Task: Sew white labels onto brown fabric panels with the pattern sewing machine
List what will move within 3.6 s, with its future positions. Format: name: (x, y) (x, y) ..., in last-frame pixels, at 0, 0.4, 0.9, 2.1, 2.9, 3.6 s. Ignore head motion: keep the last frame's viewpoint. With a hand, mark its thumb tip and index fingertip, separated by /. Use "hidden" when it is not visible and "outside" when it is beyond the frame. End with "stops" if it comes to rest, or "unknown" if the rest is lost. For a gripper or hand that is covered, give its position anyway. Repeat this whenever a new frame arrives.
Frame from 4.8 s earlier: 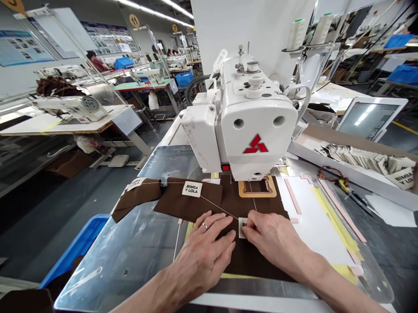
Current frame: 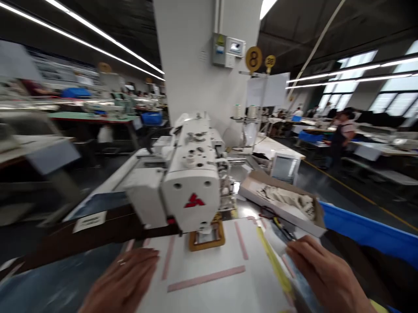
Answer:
left hand: (151, 275)/(163, 264) outside/(194, 296) outside/(181, 294) (194, 307)/(202, 258) (195, 302)/(201, 250) (194, 299)/(200, 247)
right hand: (290, 255)/(282, 254) (222, 270)/(220, 279) (207, 312)/(209, 268) (208, 307)/(206, 258) (196, 311)/(195, 256) outside/(197, 251)

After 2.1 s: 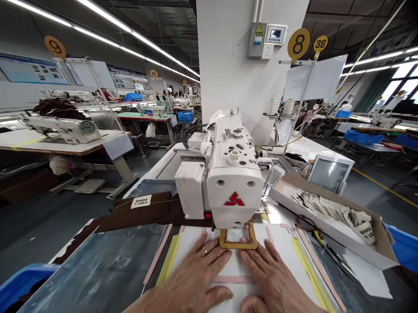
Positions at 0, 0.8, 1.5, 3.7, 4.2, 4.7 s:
brown fabric panel: hidden hidden hidden hidden (261, 280) (243, 288)
left hand: (229, 297)/(236, 253) (230, 293)/(235, 245) (228, 290)/(236, 241) unknown
right hand: (241, 301)/(239, 253) (229, 301)/(228, 248) (229, 303)/(231, 244) unknown

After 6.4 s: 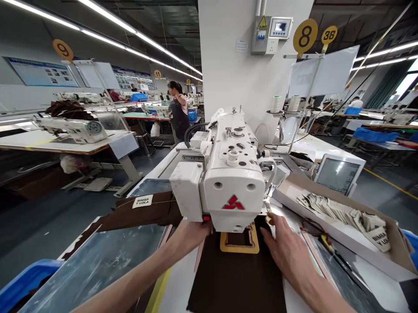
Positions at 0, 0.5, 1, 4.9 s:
brown fabric panel: (238, 271) (231, 270) (234, 267) (237, 261)
right hand: (268, 228)/(267, 219) (262, 265)/(258, 244) (265, 271)/(259, 247) (414, 255)/(404, 264)

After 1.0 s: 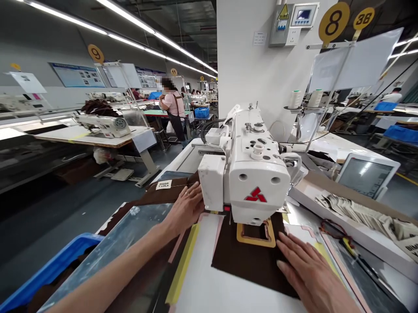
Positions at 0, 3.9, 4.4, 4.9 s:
white BIMBA Y LOLA label: hidden hidden (413, 225) (296, 259)
right hand: (280, 264)/(274, 240) outside (395, 221)/(394, 211) (298, 244)/(300, 257)

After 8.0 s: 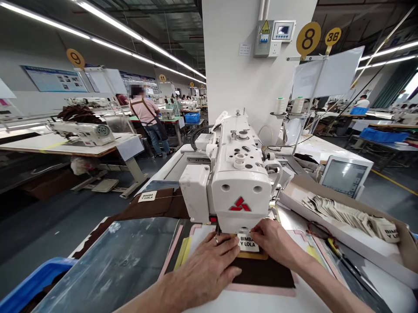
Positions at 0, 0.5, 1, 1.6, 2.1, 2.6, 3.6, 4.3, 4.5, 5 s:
right hand: (256, 234)/(255, 238) (259, 255)/(249, 252) (251, 254)/(246, 252) (242, 262)/(242, 248) (241, 260)/(242, 246) (240, 256)/(240, 244) (248, 266)/(242, 245) (262, 265)/(253, 251) (262, 264)/(254, 252) (264, 258)/(255, 247)

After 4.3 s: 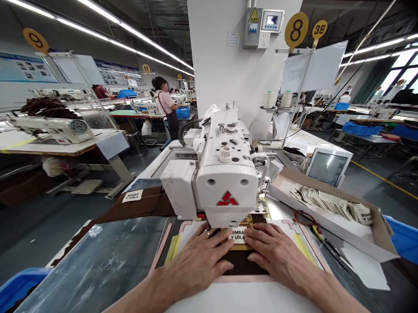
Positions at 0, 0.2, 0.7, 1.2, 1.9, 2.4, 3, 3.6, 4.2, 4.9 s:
brown fabric panel: (238, 255) (238, 255) (238, 255) (238, 255) (238, 255) (238, 255) (238, 255) (238, 255) (229, 257) (227, 257)
left hand: (232, 264)/(236, 245) (233, 265)/(237, 245) (234, 268)/(237, 246) (234, 268)/(237, 245) (233, 268)/(236, 245) (227, 261)/(232, 236) (229, 262)/(234, 242) (231, 264)/(235, 241) (226, 255)/(235, 244) (209, 267)/(220, 243)
right hand: (251, 256)/(243, 243) (251, 255)/(243, 244) (253, 249)/(245, 240) (250, 253)/(245, 243) (245, 257)/(241, 238) (236, 258)/(233, 236) (237, 256)/(232, 238) (234, 258)/(230, 237) (236, 261)/(230, 238) (238, 260)/(230, 240)

